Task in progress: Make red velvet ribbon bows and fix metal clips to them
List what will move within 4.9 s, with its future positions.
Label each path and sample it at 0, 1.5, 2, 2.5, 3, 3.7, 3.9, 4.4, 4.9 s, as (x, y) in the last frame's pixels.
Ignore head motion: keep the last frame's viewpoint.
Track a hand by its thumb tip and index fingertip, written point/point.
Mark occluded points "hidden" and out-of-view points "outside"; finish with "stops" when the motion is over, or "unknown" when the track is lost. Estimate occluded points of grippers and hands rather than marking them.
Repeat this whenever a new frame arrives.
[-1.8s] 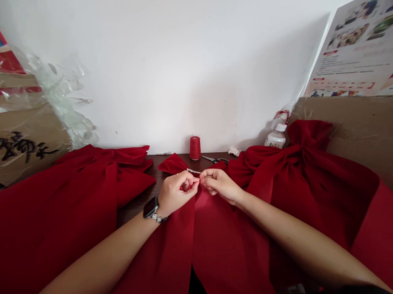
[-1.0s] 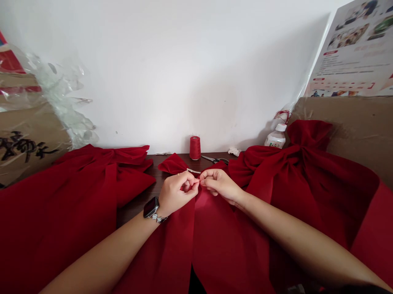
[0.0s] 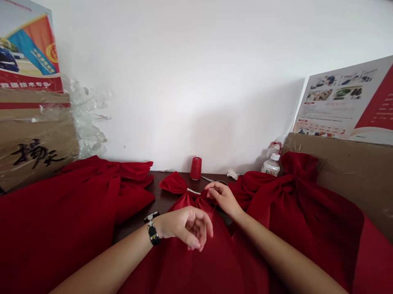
red velvet bow with metal clip: (193, 214) (193, 214) (193, 214) (193, 214) (193, 214) (193, 220) stops
sewing needle with red thread: hidden hidden hidden hidden (269, 116) (298, 106) (310, 106) (318, 109) (338, 107)
left hand: (200, 250)/(207, 235) outside outside/(228, 280) outside/(221, 293) (199, 198)/(203, 209) (188, 180)/(185, 187) stops
right hand: (206, 189)/(205, 190) (202, 163)/(201, 163) (203, 163)/(202, 163) (221, 146)/(222, 147) (269, 119)/(270, 123) (293, 111)/(292, 119) (303, 111)/(301, 119) (312, 113)/(311, 119) (322, 116)/(328, 117)

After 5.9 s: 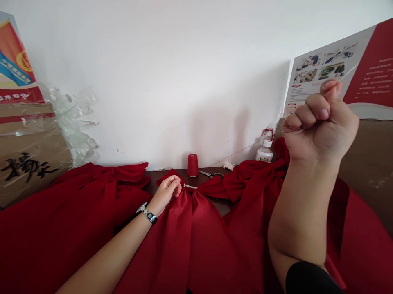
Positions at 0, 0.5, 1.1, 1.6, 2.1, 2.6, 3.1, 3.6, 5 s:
sewing needle with red thread: (346, 76) hidden hidden hidden (199, 130) (239, 105) (329, 90) hidden hidden
left hand: (182, 180)/(179, 186) (178, 181)/(177, 187) (181, 178)/(184, 177) (180, 176)/(191, 176) (181, 176)/(176, 191) (187, 185)/(176, 195) (187, 184)/(175, 194) (185, 182)/(184, 189) (183, 183)/(189, 178)
right hand: (332, 88)/(334, 91) (388, 93)/(391, 100) (211, 129)/(213, 135) (177, 154)/(181, 157) (199, 133)/(201, 137) (234, 108)/(237, 117) (319, 88)/(310, 99) (252, 106)/(253, 112) (168, 160)/(174, 162)

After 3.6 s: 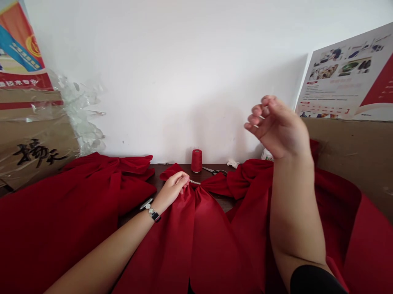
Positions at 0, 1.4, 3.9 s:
left hand: (190, 176)/(188, 183) (188, 176)/(194, 172) (184, 188)/(178, 193)
right hand: (268, 99)/(269, 106) (175, 153)/(180, 155) (297, 90)/(291, 97)

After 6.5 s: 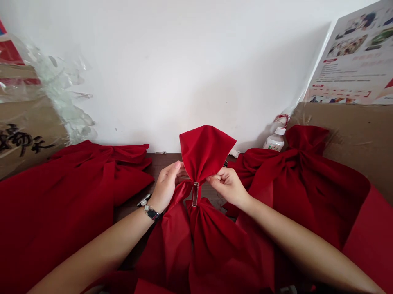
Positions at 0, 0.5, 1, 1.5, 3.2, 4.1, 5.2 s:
red velvet bow with metal clip: (196, 200) (201, 200) (203, 194) (201, 198) (197, 204) (193, 206) (204, 202)
left hand: (182, 162)/(190, 168) (189, 166)/(189, 171) (183, 162)/(188, 157) (187, 166)/(178, 150) (194, 172)/(196, 169) (189, 168)/(190, 169) (207, 191)/(207, 183)
right hand: (205, 178)/(213, 186) (208, 174)/(215, 182) (219, 164)/(222, 174) (212, 172)/(218, 173) (203, 183)/(212, 187) unknown

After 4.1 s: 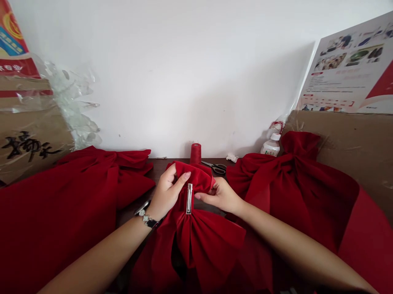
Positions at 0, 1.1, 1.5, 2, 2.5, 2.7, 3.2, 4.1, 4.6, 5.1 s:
red velvet bow with metal clip: (193, 208) (204, 204) (203, 202) (194, 194) (194, 197) (196, 199) (199, 201) (198, 198) (195, 198) (192, 197)
sewing needle with red thread: hidden hidden hidden hidden (216, 180) (211, 180) (203, 182) (201, 184) (205, 183) (200, 185)
left hand: (190, 172)/(190, 173) (207, 194)/(207, 187) (202, 187)/(203, 179) (192, 173)/(193, 164) (194, 175)/(194, 168) (197, 179)/(196, 170) (203, 184)/(202, 176) (200, 182)/(199, 172) (192, 178)/(194, 167) (186, 173)/(191, 168)

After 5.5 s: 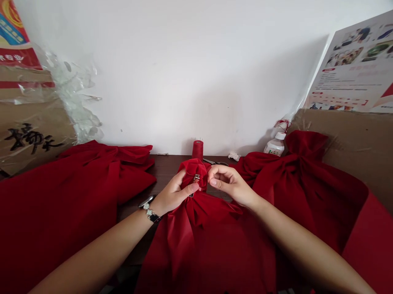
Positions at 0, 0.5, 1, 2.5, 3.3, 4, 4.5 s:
red velvet bow with metal clip: (195, 201) (203, 198) (196, 193) (204, 202) (204, 199) (203, 201) (205, 203)
left hand: (199, 183)/(202, 172) (206, 188)/(209, 183) (192, 173)/(195, 179) (202, 191)/(201, 202) (203, 192)/(200, 201) (202, 189)/(199, 196) (203, 191)/(199, 196)
right hand: (211, 180)/(212, 182) (229, 157)/(229, 161) (222, 165)/(222, 167) (214, 184)/(215, 188) (217, 180)/(216, 187) stops

